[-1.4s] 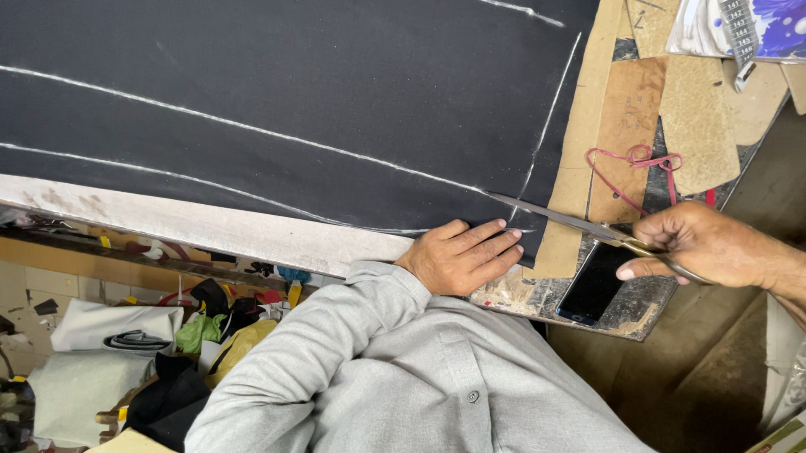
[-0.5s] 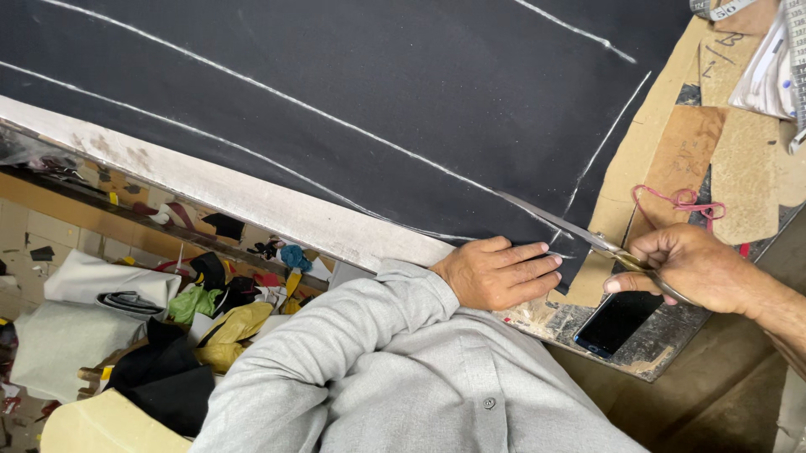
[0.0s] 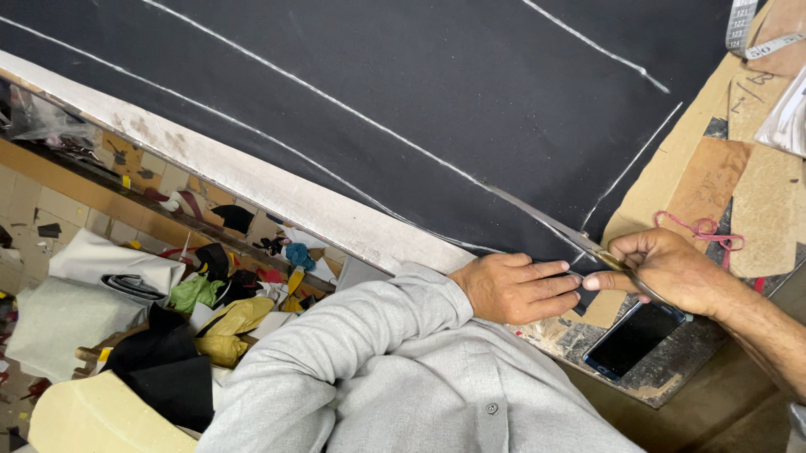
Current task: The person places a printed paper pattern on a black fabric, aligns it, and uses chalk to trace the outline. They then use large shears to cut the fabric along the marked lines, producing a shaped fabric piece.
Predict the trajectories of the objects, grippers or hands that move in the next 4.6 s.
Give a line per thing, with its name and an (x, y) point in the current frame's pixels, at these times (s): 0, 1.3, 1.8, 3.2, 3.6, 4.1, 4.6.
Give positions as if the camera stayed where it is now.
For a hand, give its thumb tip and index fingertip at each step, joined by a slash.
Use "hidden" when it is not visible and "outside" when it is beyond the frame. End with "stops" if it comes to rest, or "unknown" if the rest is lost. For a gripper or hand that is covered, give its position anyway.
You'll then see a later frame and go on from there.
large metal shears: (589, 248) (537, 204) (505, 188) (441, 147) (415, 127) (414, 124) (372, 104)
left hand: (556, 302)/(572, 294) (474, 260)/(493, 248) (395, 221)/(409, 214) (403, 224)/(415, 220) (405, 222)/(415, 219) (321, 181)/(331, 167) (254, 156)/(264, 145)
right hand: (584, 282)/(627, 289) (538, 247)/(578, 252) (506, 227)/(546, 234) (440, 191)/(478, 192) (417, 166)/(456, 170) (415, 163)/(451, 166) (375, 141)/(412, 145)

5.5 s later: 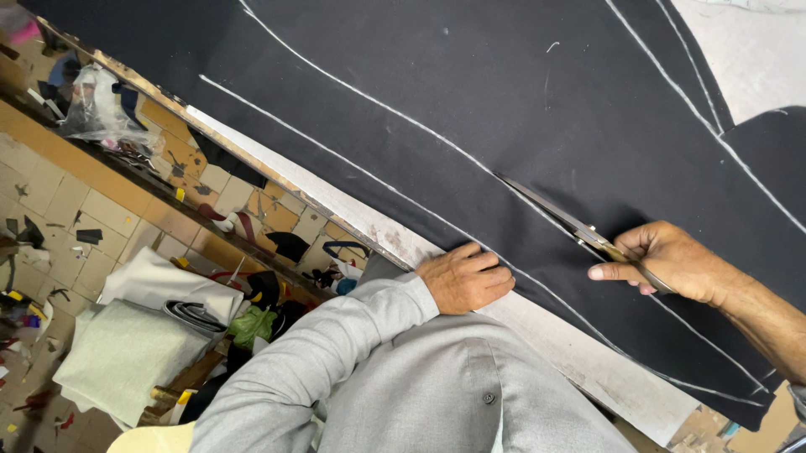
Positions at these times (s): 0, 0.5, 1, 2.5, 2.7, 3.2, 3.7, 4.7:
large metal shears: (587, 235) (560, 218) (536, 199) (489, 156) (490, 156) (466, 141) (443, 137) (419, 121)
left hand: (499, 285)/(508, 280) (499, 286)/(506, 281) (500, 288)/(502, 284) (414, 246)/(414, 215) (414, 245)/(415, 214) (321, 143)/(291, 128) (286, 102)/outside (280, 106)/outside
right hand: (587, 270)/(625, 280) (564, 253)/(600, 264) (540, 234)/(571, 244) (492, 197)/(533, 197) (492, 199)/(533, 197) (470, 178)/(509, 178) (448, 173)/(484, 179) (423, 160)/(457, 162)

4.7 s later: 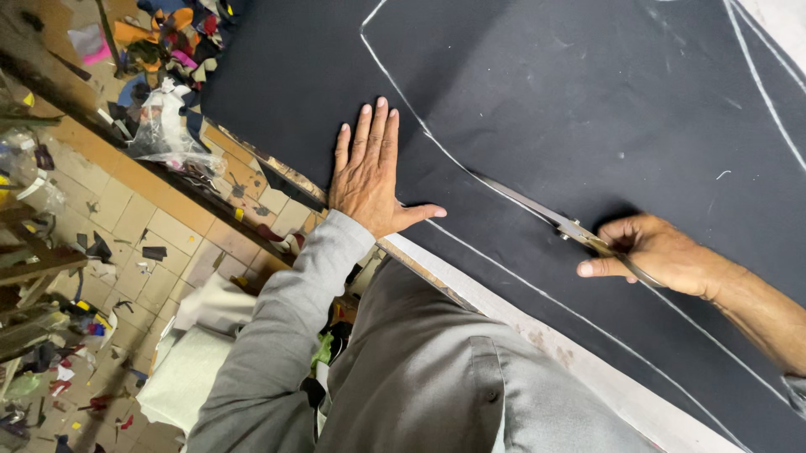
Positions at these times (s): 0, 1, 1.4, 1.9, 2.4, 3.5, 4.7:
large metal shears: (570, 229) (539, 223) (519, 213) (509, 213) (492, 202) (467, 169) (435, 133)
left hand: (443, 214)/(389, 111) (444, 210)/(386, 109) (443, 212)/(386, 109) (443, 210)/(384, 109) (438, 209)/(382, 112) (417, 213)/(373, 118) (411, 209)/(368, 114)
right hand: (577, 270)/(612, 274) (535, 259)/(562, 268) (516, 252)/(536, 260) (504, 246)/(518, 255) (487, 237)/(496, 245) (460, 199)/(472, 212) (427, 166)/(440, 178)

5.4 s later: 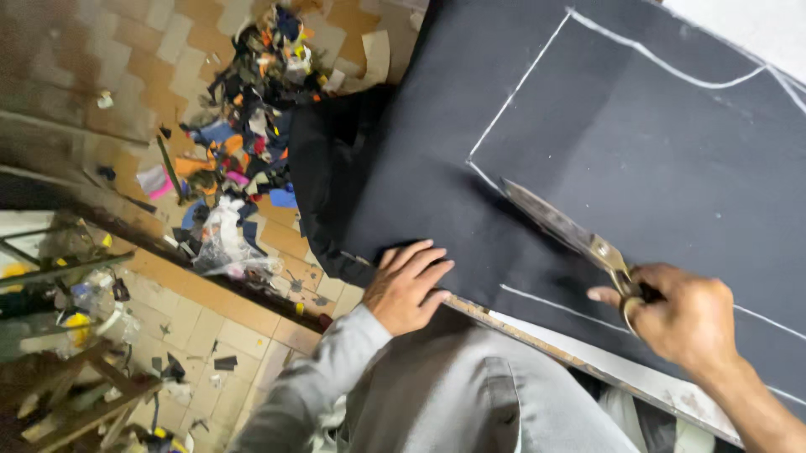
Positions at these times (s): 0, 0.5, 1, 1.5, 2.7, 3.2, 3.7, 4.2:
large metal shears: (597, 249) (501, 389) (384, 351) (375, 317) (401, 262) (409, 250) (421, 231) (440, 207)
wide black fabric offcut: (371, 157) (371, 157) (371, 157) (368, 166) (376, 148) (385, 131) (397, 114) (411, 119)
left hand: (446, 292)/(447, 262) (383, 263)/(391, 258) (373, 267)/(376, 269) (369, 269)/(371, 269) (363, 252)/(366, 250) (362, 252)/(365, 248) (357, 246)/(360, 247) (355, 248)/(360, 247)
right hand: (597, 291)/(630, 286) (505, 438)/(501, 447) (373, 374)/(360, 395) (351, 329)/(338, 353) (381, 272)/(367, 301) (387, 255)/(372, 286) (394, 239)/(378, 273) (419, 212)/(400, 242)

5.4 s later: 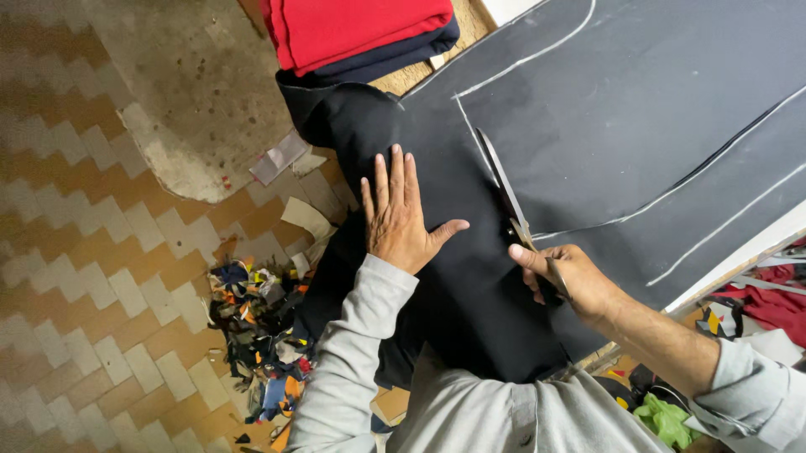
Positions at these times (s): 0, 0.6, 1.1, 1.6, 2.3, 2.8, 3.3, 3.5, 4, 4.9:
large metal shears: (521, 229) (510, 202) (511, 198) (503, 184) (493, 155) (483, 138) (620, 157) (627, 251) (635, 307) outside
wide black fabric offcut: (435, 264) (447, 257) (450, 248) (448, 239) (447, 238) (447, 236) (433, 281) (409, 294) (392, 340) (415, 330)
left hand: (468, 226)/(403, 155) (435, 114)/(412, 84) (434, 79)/(425, 84) (436, 71)/(425, 82) (443, 88)/(446, 79) (441, 92)/(447, 81) (348, 163)/(356, 163) (354, 292)/(338, 276) (455, 421)/(448, 407) (492, 303)/(456, 298)
right hand: (515, 251)/(534, 283) (505, 223)/(523, 255) (510, 220)/(522, 252) (502, 213)/(514, 242) (492, 186)/(503, 216) (476, 172)/(495, 197) (584, 213)/(596, 226) (601, 290)/(605, 303) (621, 349)/(620, 356) outside

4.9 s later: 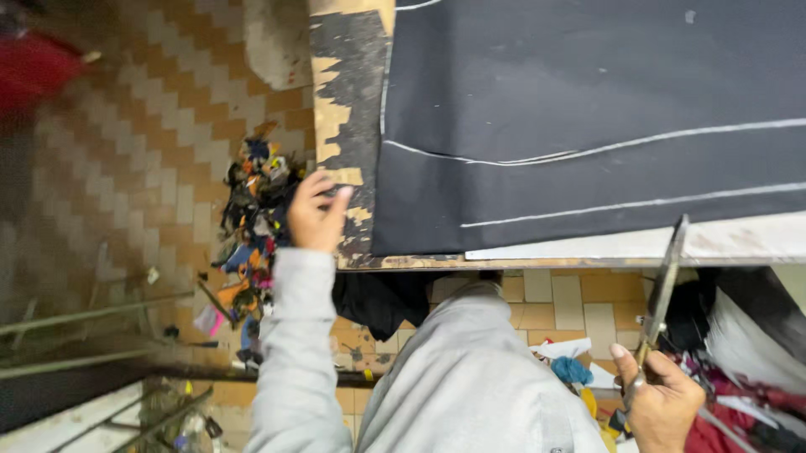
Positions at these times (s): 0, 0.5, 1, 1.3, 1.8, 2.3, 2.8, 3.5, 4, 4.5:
large metal shears: (654, 322) (664, 217) (505, 149) (496, 142) (445, 141) (464, 146) outside outside outside outside
long chalk-marked black fabric strip: (667, 176) (667, 176) (584, 176) (578, 175) (571, 183) (718, 173) (718, 173) outside (764, 187) (695, 139)
left hand: (343, 189)/(321, 173) (397, 140)/(394, 140) (393, 132)/(394, 128) (389, 137)/(390, 137) (391, 144)/(389, 140) (373, 166)/(360, 160) (718, 161)/(718, 138) outside (755, 166)/(739, 168) (690, 69)/(684, 54)
right hand: (615, 352)/(620, 353) (659, 257)/(676, 247) (530, 157)/(555, 167) (514, 146)/(540, 156) (465, 153)/(483, 164) (486, 179)/(504, 171) outside outside outside outside

